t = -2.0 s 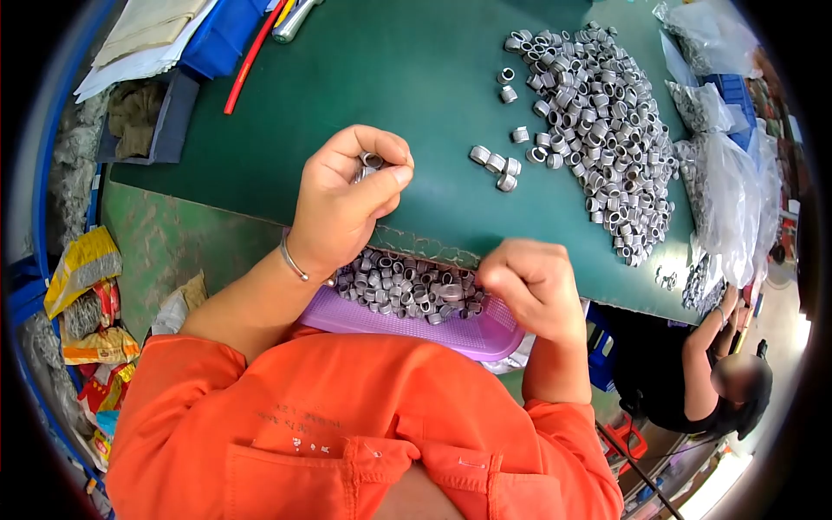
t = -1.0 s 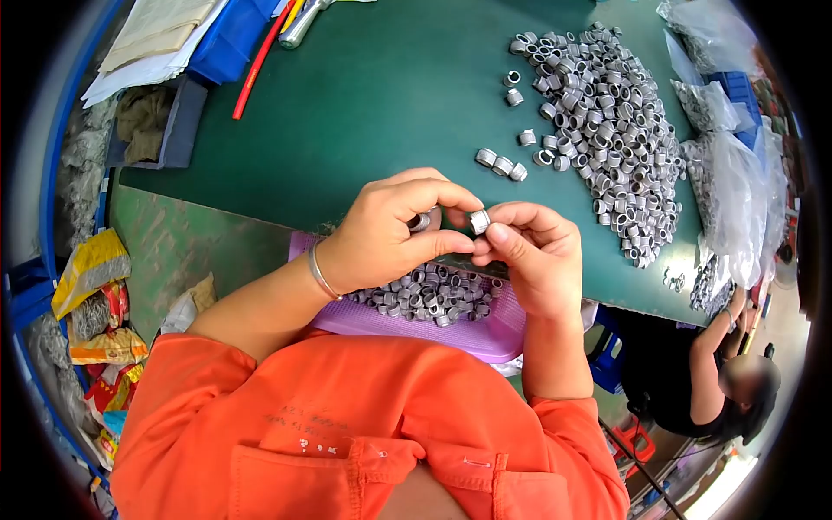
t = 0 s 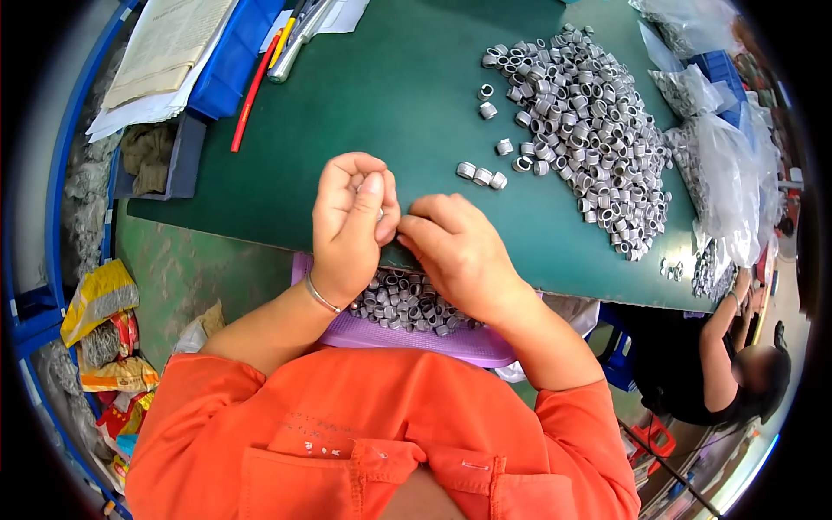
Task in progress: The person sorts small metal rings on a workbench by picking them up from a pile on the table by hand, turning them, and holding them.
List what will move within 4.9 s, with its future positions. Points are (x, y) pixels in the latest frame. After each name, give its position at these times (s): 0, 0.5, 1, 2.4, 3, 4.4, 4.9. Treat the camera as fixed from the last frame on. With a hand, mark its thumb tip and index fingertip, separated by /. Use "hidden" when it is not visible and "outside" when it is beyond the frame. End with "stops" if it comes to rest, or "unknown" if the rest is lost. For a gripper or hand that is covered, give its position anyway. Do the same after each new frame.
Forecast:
small metal ring: (499, 181) (503, 183) (516, 215) hidden hidden hidden hidden
small metal ring: hidden hidden hidden hidden hidden (553, 231) (476, 287)
left hand: (375, 177)/(380, 165) (400, 175)/(409, 183) (390, 174)/(399, 179) (391, 173)/(398, 180) (405, 184)/(413, 178) stops
right hand: (414, 237)/(413, 221) (503, 189)/(510, 162) (535, 209)/(514, 205) (468, 193)/(467, 170) (473, 115)/(473, 84) (571, 225)/(550, 212) (522, 272)/(520, 262)

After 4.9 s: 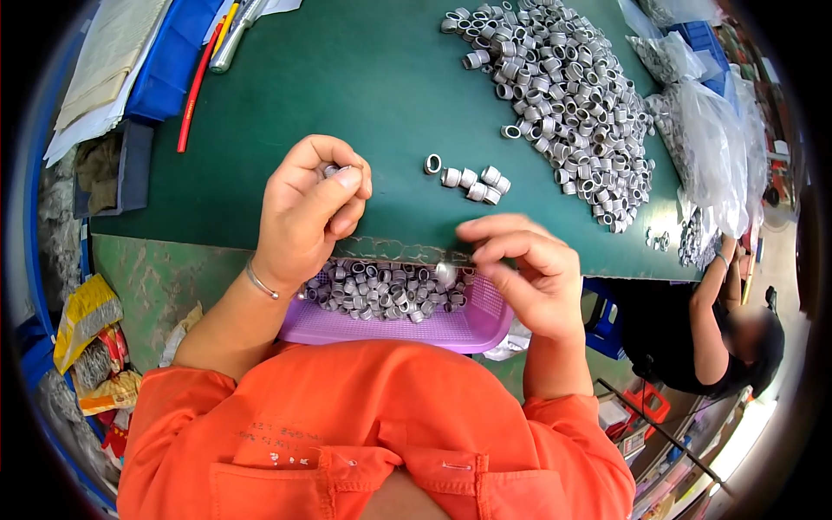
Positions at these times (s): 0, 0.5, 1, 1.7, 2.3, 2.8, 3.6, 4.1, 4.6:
small metal ring: (502, 185) (519, 201) (505, 235) hidden hidden hidden hidden hidden hidden
small metal ring: (491, 195) (491, 195) (491, 195) (516, 217) hidden hidden hidden hidden hidden
small metal ring: (477, 191) (477, 191) (477, 191) (477, 191) (476, 194) (450, 208) hidden hidden hidden
small metal ring: (468, 178) (468, 178) (468, 178) (468, 178) (468, 178) (468, 178) (468, 178) (487, 203) hidden
right hand: (496, 255)/(492, 244) (517, 211)/(520, 186) (510, 254)/(515, 237) (523, 217)/(519, 200) (482, 204)/(488, 190) (473, 217)/(475, 194) (471, 225)/(470, 207) (492, 206)/(484, 185) (495, 187)/(497, 164)

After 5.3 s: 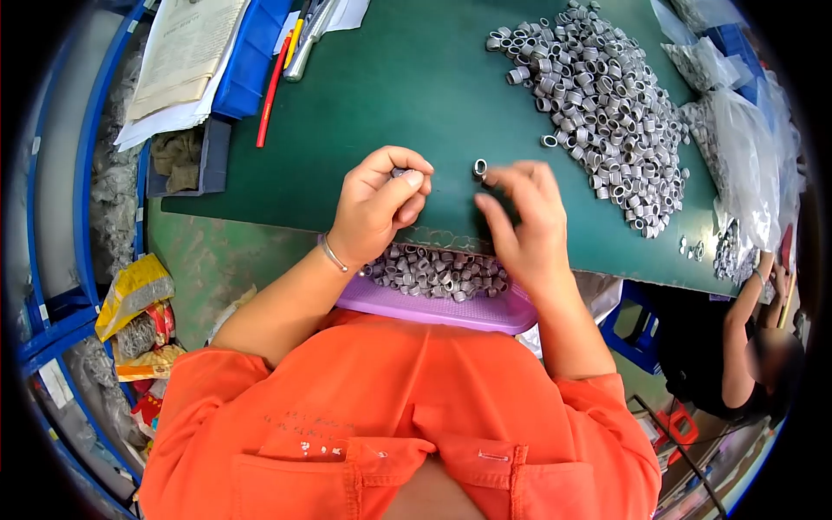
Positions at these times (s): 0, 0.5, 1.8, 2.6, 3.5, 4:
small bunch of metal rings: (398, 173) (400, 178) (385, 183) hidden (382, 195) (380, 194)
small metal ring: (489, 181) (490, 207) hidden hidden hidden hidden
small metal ring: (480, 168) (480, 168) (439, 185) hidden hidden hidden
handful of metal rings: hidden hidden (564, 41) (475, 126) (449, 138) (449, 138)
small metal ring: hidden hidden hidden (561, 172) (554, 174) (532, 190)
left hand: (414, 174)/(425, 169) (416, 179)/(422, 179) (426, 184)/(424, 178) (428, 184)/(429, 172) (414, 185)/(405, 179) (412, 183)/(401, 178)
right hand: (487, 205)/(489, 186) (487, 220)/(484, 198) (526, 17)/(548, 13) (447, 160)/(446, 121) (555, 186)/(557, 167) (528, 195)/(532, 180)

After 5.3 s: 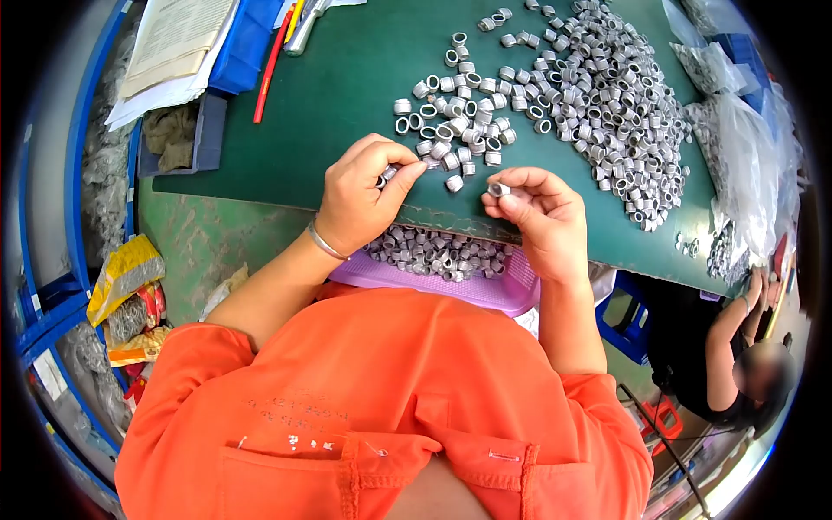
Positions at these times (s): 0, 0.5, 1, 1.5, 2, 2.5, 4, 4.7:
small bunch of metal rings: (386, 175) (385, 176) (386, 176) (398, 188) (397, 188) (376, 171) (414, 214) (413, 211)
small metal ring: (454, 183) (454, 183) (478, 196) (445, 187) (445, 191) hidden hidden hidden
small metal ring: (468, 168) (468, 168) (468, 168) (464, 167) (474, 190) (488, 204) (460, 219) (463, 218)
left hand: (418, 164)/(408, 161) (418, 164)/(408, 162) (418, 168)/(409, 163) (430, 187)/(441, 181) (429, 194)/(438, 182) (375, 147)/(397, 144) (453, 231)/(452, 214) (451, 228)/(447, 213)
right hand: (503, 194)/(502, 176) (496, 234)/(481, 230) (473, 210)/(481, 170) (475, 177)/(471, 160) (479, 199)/(486, 176) (489, 217)/(491, 180) (474, 220)/(470, 212) (478, 218)/(480, 212)

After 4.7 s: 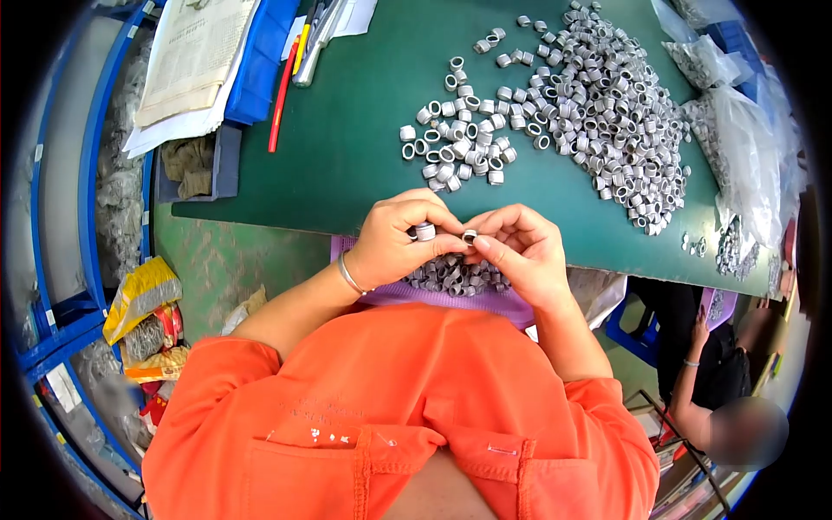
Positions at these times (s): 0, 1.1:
small bunch of metal rings: (422, 231) (399, 203)
left hand: (458, 245)/(454, 231) (428, 196)/(434, 206)
right hand: (483, 234)/(485, 228) (508, 177)/(504, 165)

